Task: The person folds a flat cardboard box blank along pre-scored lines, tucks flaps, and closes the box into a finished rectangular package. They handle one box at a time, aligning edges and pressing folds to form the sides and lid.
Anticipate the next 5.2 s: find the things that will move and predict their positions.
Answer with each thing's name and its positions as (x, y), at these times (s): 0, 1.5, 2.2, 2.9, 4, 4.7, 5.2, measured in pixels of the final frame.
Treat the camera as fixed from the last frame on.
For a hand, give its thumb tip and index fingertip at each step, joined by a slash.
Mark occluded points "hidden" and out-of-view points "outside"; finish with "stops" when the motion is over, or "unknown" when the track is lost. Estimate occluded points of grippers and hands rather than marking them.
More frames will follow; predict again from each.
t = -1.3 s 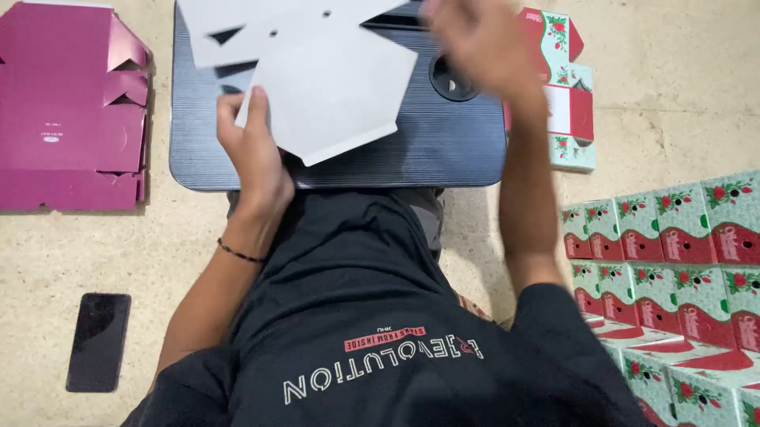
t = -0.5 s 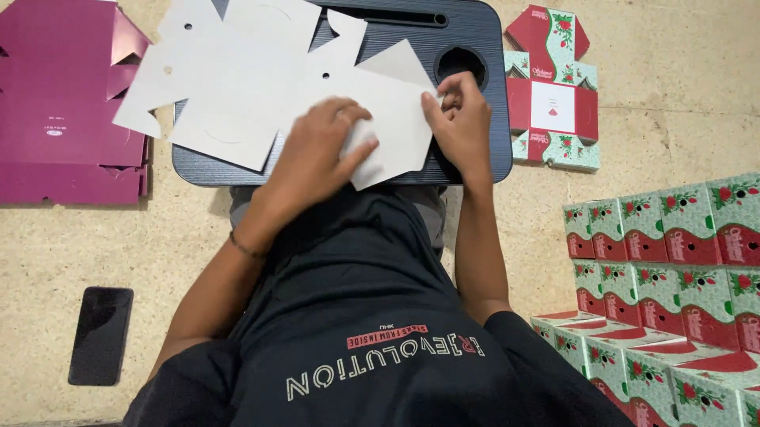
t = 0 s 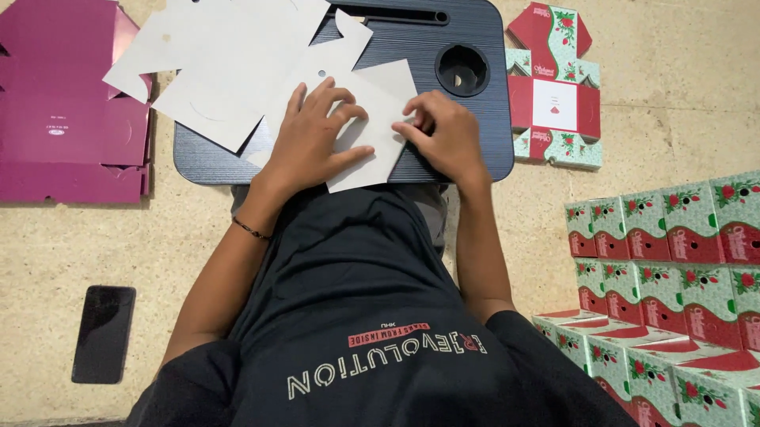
red and mint floral cardboard box blank with white inside: (273, 85) (272, 87) (272, 82) (275, 82) (304, 77) (330, 92) (332, 89)
left hand: (372, 149)/(362, 120) (391, 169)/(381, 110) (387, 170)/(386, 127) (405, 152)/(407, 126) (297, 51)/(304, 57) (361, 139)/(355, 101) (348, 137)/(349, 122)
right hand: (395, 127)/(405, 115) (387, 155)/(413, 138) (403, 134)/(429, 117) (417, 115)/(421, 109) (421, 111)/(428, 88) (367, 164)/(388, 102) (354, 165)/(373, 106)

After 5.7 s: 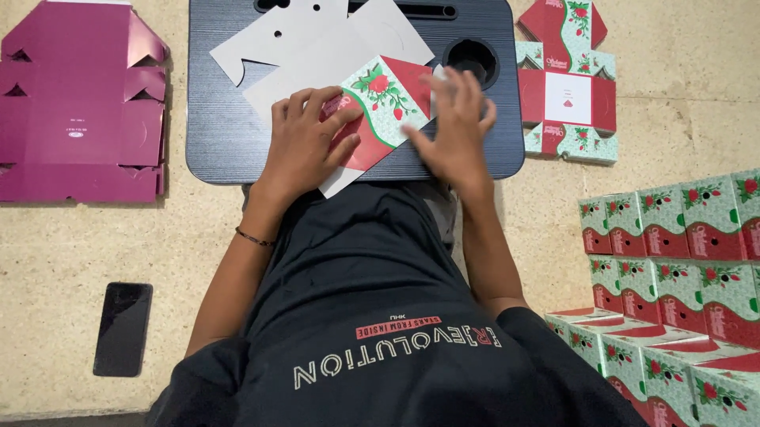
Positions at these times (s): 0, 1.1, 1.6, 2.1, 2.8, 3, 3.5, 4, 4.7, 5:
red and mint floral cardboard box blank with white inside: (338, 85) (350, 74) (358, 78) (355, 100) (327, 103) (327, 104) (329, 90) (326, 95) stops
left hand: (357, 137)/(358, 116) (266, 128)/(323, 102) (374, 117)/(366, 77) (355, 142)/(349, 111) (328, 131)/(350, 109) (373, 141)/(349, 93) (355, 127)/(348, 69) (348, 132)/(343, 89) stops
right hand: (402, 129)/(421, 80) (421, 93)/(443, 58) (381, 133)/(381, 122) (454, 104)/(473, 92) (379, 141)/(382, 108) (385, 143)/(383, 116) (387, 153)/(379, 141) (349, 167)/(365, 164) (367, 133)/(397, 135) (361, 137)/(386, 137)

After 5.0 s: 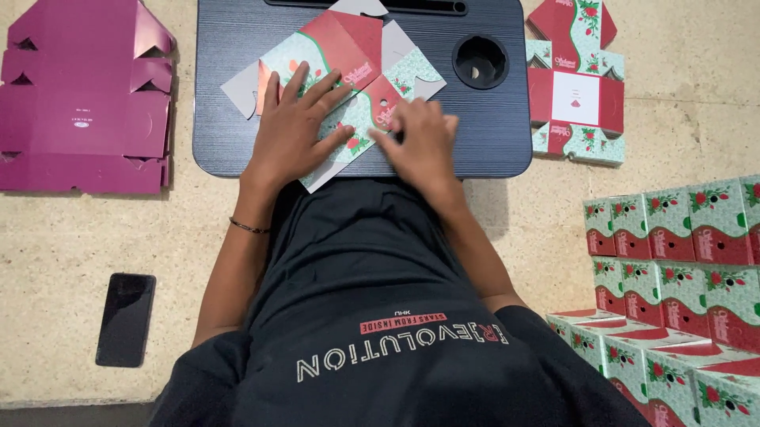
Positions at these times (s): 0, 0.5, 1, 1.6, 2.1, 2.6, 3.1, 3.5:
left hand: (353, 129)/(350, 87) (353, 129)/(352, 89) (352, 129)/(351, 88) (352, 129)/(351, 89) (352, 129)/(352, 90) (351, 130)/(351, 95) (161, 242)/(236, 297) (212, 204)/(301, 228)
right hand: (368, 131)/(394, 133) (370, 137)/(395, 140) (404, 105)/(428, 121) (377, 123)/(404, 133) (350, 145)/(385, 148) (356, 144)/(381, 106) (371, 132)/(377, 102) (364, 136)/(375, 102)

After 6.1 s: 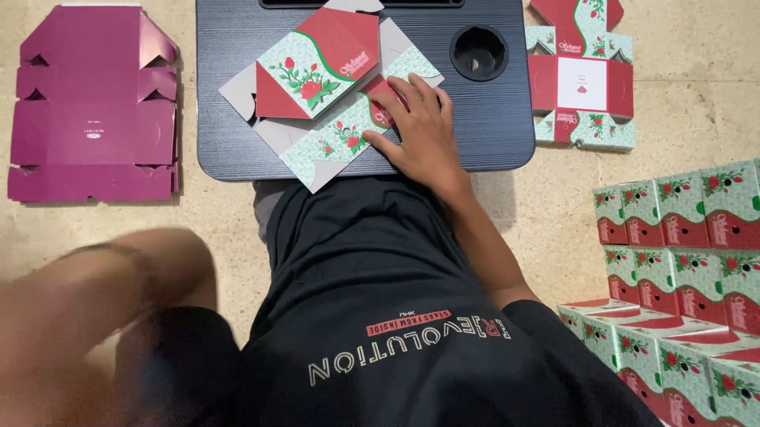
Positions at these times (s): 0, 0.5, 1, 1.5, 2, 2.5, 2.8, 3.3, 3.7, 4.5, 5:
red and mint floral cardboard box blank with white inside: (332, 90) (333, 89) (314, 78) (281, 59) (322, 61) (352, 60) (335, 57) (354, 37) (349, 38) (371, 74) (334, 81)
left hand: (242, 373)/(208, 340) (326, 109)/(312, 82) (188, 6)/outside (133, 51)/(147, 58) (184, 89)/(183, 99) (223, 86)/(215, 63) (205, 87)/(212, 72) (321, 118)/(332, 104) (312, 111)/(317, 109) (264, 111)/(252, 64) (264, 96)/(267, 87)
right hand: (364, 132)/(373, 99) (363, 134)/(377, 92) (364, 128)/(385, 77) (360, 137)/(403, 58) (438, 77)/(442, 67) (491, 59)/(497, 43) (478, 63)/(522, 34) (391, 142)/(381, 108) (387, 132)/(388, 133) (492, 69)/(491, 44) (340, 171)/(327, 140)

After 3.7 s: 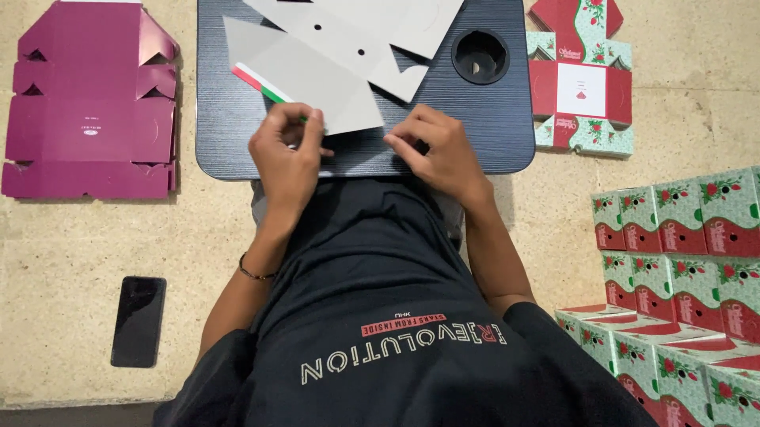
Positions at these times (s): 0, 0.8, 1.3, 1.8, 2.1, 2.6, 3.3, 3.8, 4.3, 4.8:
red and mint floral cardboard box blank with white inside: (350, 42) (372, 77) (335, 84) (330, 78) (334, 75) (351, 75) (333, 84) (353, 98) stops
left hand: (313, 113)/(318, 112) (264, 113)/(253, 66) (264, 97)/(268, 88) (264, 89)/(262, 59) (281, 82)/(261, 49) (265, 78)/(261, 58) (273, 78)/(270, 46) (299, 70)/(311, 35) (359, 125)/(351, 84) (357, 123)/(349, 84)
right hand: (387, 136)/(388, 137) (492, 75)/(491, 50) (339, 174)/(327, 143) (360, 149)/(363, 108) (354, 168)/(368, 100) (421, 106)/(416, 87) (360, 157)/(352, 144) (376, 148)/(386, 112) (382, 149)/(397, 103) (391, 137)/(401, 103)

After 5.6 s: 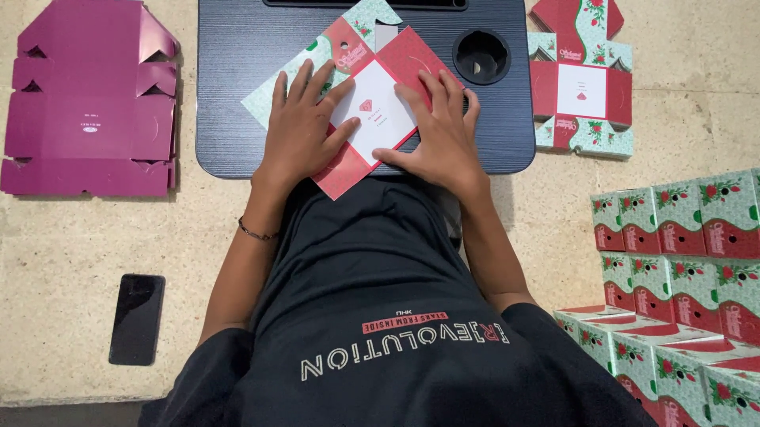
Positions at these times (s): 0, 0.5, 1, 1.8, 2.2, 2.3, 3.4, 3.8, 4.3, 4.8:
red and mint floral cardboard box blank with white inside: (354, 97) (354, 97) (354, 97) (355, 97) (355, 97) (355, 96) (380, 86) (399, 81) (394, 75) (365, 46)
left hand: (356, 121)/(349, 83) (358, 119)/(350, 81) (356, 120)/(350, 82) (356, 121)/(350, 82) (358, 120)/(350, 82) (358, 118)/(330, 69) (332, 134)/(324, 58) (305, 112)/(292, 78) (373, 184)/(372, 156) (361, 146)/(350, 148)
right hand: (374, 155)/(397, 90) (386, 138)/(399, 91) (410, 117)/(426, 78) (414, 117)/(424, 81) (372, 156)/(372, 111) (394, 137)/(398, 95) (452, 112)/(453, 121) (496, 62)/(527, 40) (447, 142)/(459, 116) (385, 134)/(386, 90)

